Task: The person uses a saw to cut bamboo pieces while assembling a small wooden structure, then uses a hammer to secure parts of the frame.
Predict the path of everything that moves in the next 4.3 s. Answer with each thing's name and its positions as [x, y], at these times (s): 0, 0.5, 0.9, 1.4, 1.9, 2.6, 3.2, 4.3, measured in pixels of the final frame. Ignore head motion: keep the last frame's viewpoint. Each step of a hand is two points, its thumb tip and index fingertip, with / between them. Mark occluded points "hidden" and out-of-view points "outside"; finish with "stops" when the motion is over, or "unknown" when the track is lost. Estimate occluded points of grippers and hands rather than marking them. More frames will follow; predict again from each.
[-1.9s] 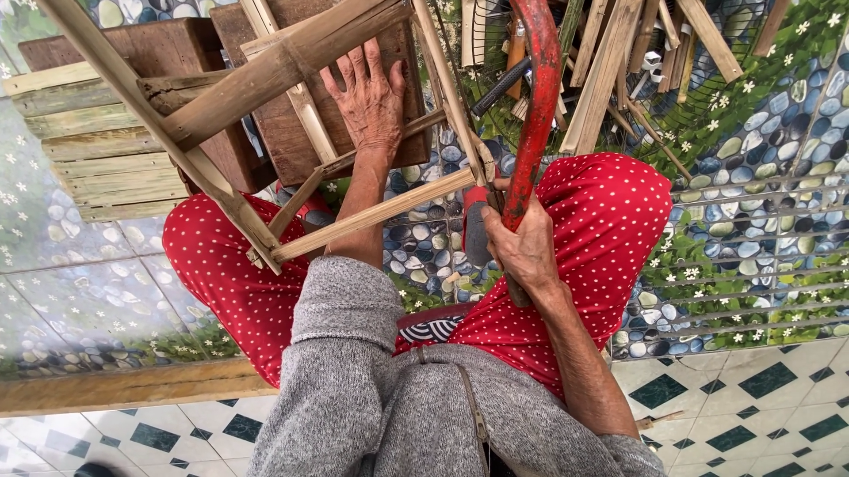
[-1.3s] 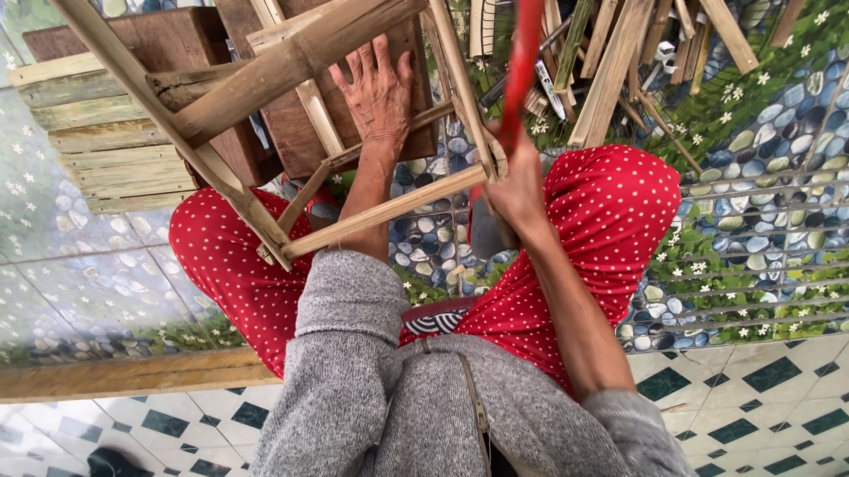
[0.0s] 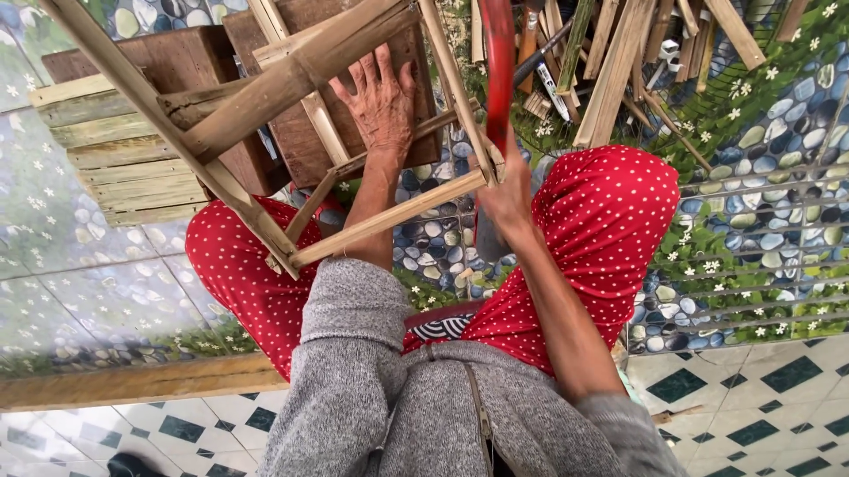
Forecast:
red bow saw with wooden handle: [500, 73] [497, 61] [495, 64] [515, 69] [516, 87] [509, 70] [525, 80] [512, 67]
bamboo stool frame: [316, 126] [311, 111] [306, 111] [313, 123] [310, 124] [315, 122] [317, 130] [311, 122]
left hand: [403, 61]/[381, 46] [402, 59]/[373, 25] [404, 60]/[375, 26] [400, 57]/[378, 38] [398, 59]/[375, 34] [399, 61]/[377, 33] [401, 60]/[381, 45] [400, 55]/[386, 24]
right hand: [473, 152]/[496, 116] [467, 132]/[475, 109] [465, 136]/[492, 98] [482, 169]/[488, 125] [479, 184]/[495, 159] [475, 154]/[494, 115] [478, 174]/[487, 147] [502, 164]/[482, 109]

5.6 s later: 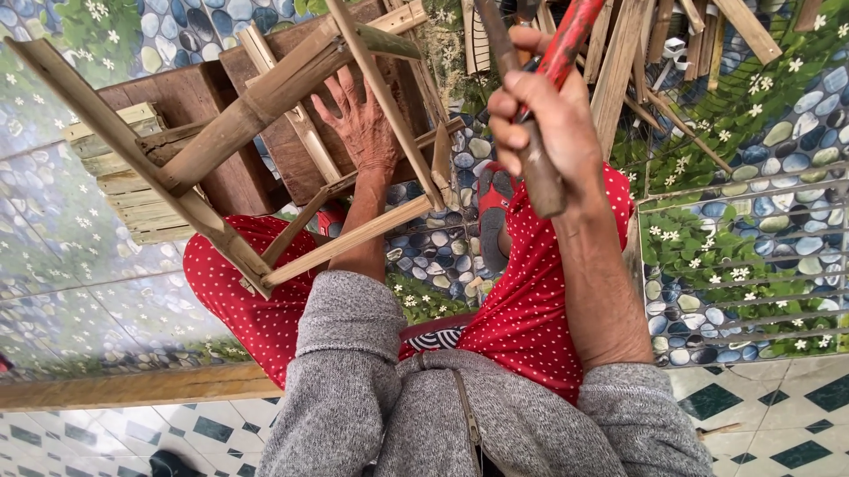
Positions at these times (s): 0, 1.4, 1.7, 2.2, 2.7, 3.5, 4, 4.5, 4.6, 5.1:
red bow saw with wooden handle: [557, 56] [571, 41] [570, 44] [571, 43] [564, 44] [558, 43] stops
left hand: [376, 99]/[363, 66] [383, 83]/[365, 55] stops
right hand: [509, 79]/[511, 41] [531, 43]/[533, 59] [528, 42]/[531, 58] [526, 45]/[530, 59] [524, 45]/[525, 66] [515, 46]/[514, 65] [512, 45]/[512, 65] [512, 49]/[511, 67] [510, 49]/[511, 66] [505, 51]/[508, 51]

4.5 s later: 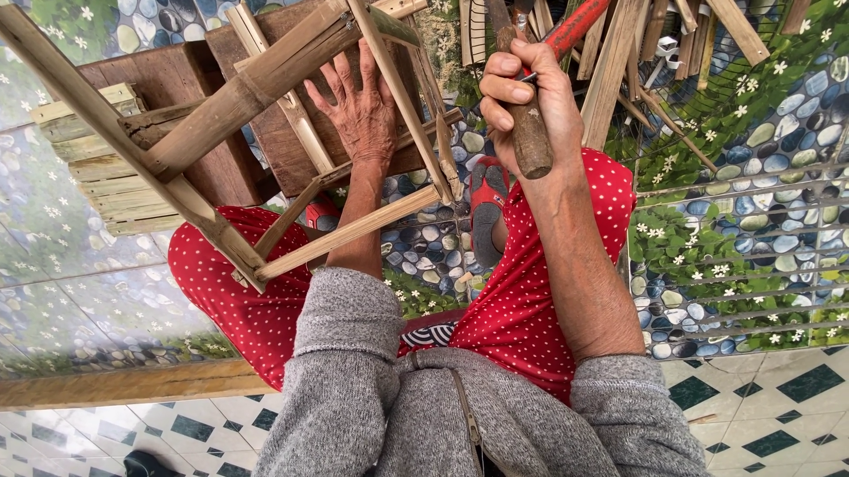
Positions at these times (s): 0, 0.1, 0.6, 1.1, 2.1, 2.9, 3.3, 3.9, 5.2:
red bow saw with wooden handle: [560, 40] [560, 39] [557, 40] [553, 43] [548, 43] stops
right hand: [517, 43]/[515, 62] [515, 44]/[516, 61] [510, 45]/[513, 45] [507, 45]/[508, 52] [500, 48]/[504, 42] [501, 46]/[503, 35] stops

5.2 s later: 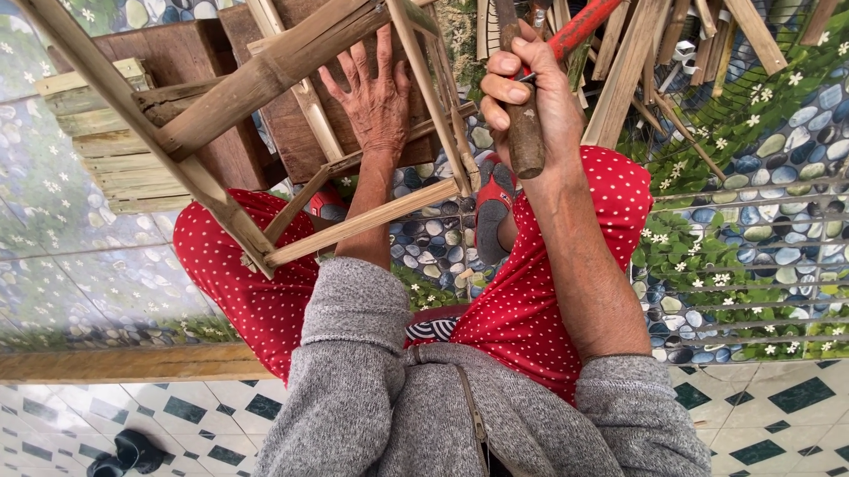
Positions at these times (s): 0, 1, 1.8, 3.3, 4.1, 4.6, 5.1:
red bow saw with wooden handle: [565, 40] [552, 42] [534, 58] [527, 97] [521, 120] [508, 98] [500, 87]
bamboo stool frame: [293, 127] [321, 125] [341, 119] [307, 116] [306, 116] [304, 121] [309, 127]
right hand: [520, 45]/[524, 27] [514, 45]/[518, 33] [483, 90]/[501, 57] [477, 188]/[487, 162] [478, 221]/[482, 196] [473, 185]/[503, 137] [477, 190]/[492, 138]

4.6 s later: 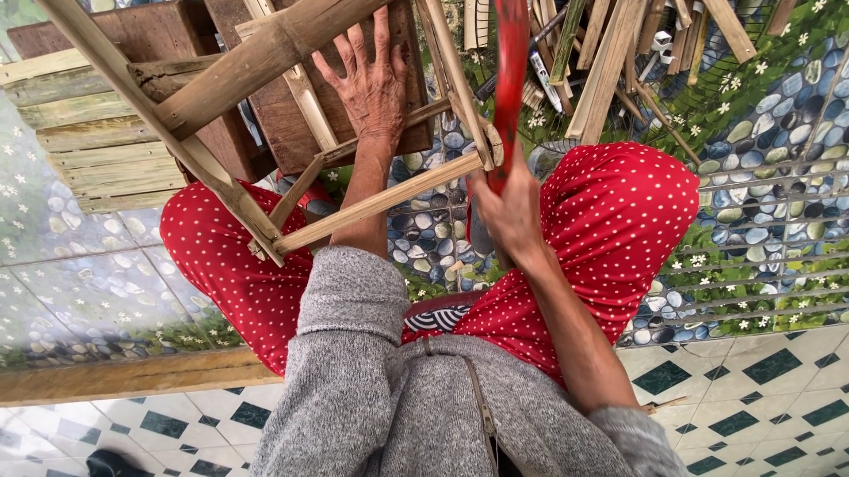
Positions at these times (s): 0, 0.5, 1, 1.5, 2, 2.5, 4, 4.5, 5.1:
red bow saw with wooden handle: [511, 82] [501, 72] [504, 72] [489, 68] [497, 103] [527, 109] [532, 74] [486, 88] [497, 51]
bamboo stool frame: [299, 110] [304, 116] [304, 119] [301, 113] [295, 110] [287, 100] [304, 110] [288, 78] [298, 76]
left hand: [390, 45]/[377, 8] [392, 46]/[380, 16] [391, 50]/[380, 24] [391, 48]/[379, 12] [391, 46]/[379, 15] [387, 42]/[378, 9] [391, 54]/[381, 14] [388, 41]/[376, 4] [388, 28]/outside
right hand: [477, 170]/[506, 122] [479, 176]/[493, 123] [463, 150]/[490, 123] [461, 133]/[486, 99] [476, 166]/[491, 139] [489, 164]/[494, 150] [495, 170]/[494, 134] [464, 154]/[473, 120] [465, 132]/[478, 98]

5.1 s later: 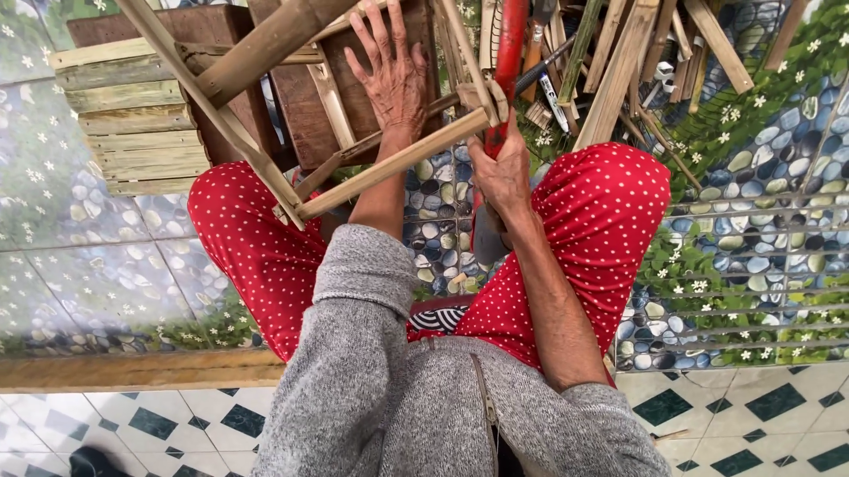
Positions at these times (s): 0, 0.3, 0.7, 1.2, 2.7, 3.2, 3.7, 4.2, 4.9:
red bow saw with wooden handle: [508, 64] [522, 47] [511, 40] [567, 53] [564, 97] [530, 94] [555, 88] [582, 77] [539, 122]
bamboo stool frame: [324, 80] [329, 91] [324, 107] [321, 112] [331, 115] [326, 115] [328, 118] [325, 113] [337, 84]
left hand: [409, 43]/[393, 6] [412, 48]/[393, 9] [412, 50]/[394, 18] [410, 50]/[394, 24] [411, 48]/[397, 23] [410, 44]/[393, 17] [410, 44]/[391, 20] [410, 43]/[392, 15] [417, 50]/[398, 18]
right hand: [475, 137]/[489, 106] [479, 152]/[499, 100] [475, 140]/[492, 104] [493, 137]/[496, 121] [500, 189]/[504, 175] [509, 189]/[517, 154] [498, 188]/[501, 163] [503, 181]/[506, 156] [486, 203]/[487, 183]

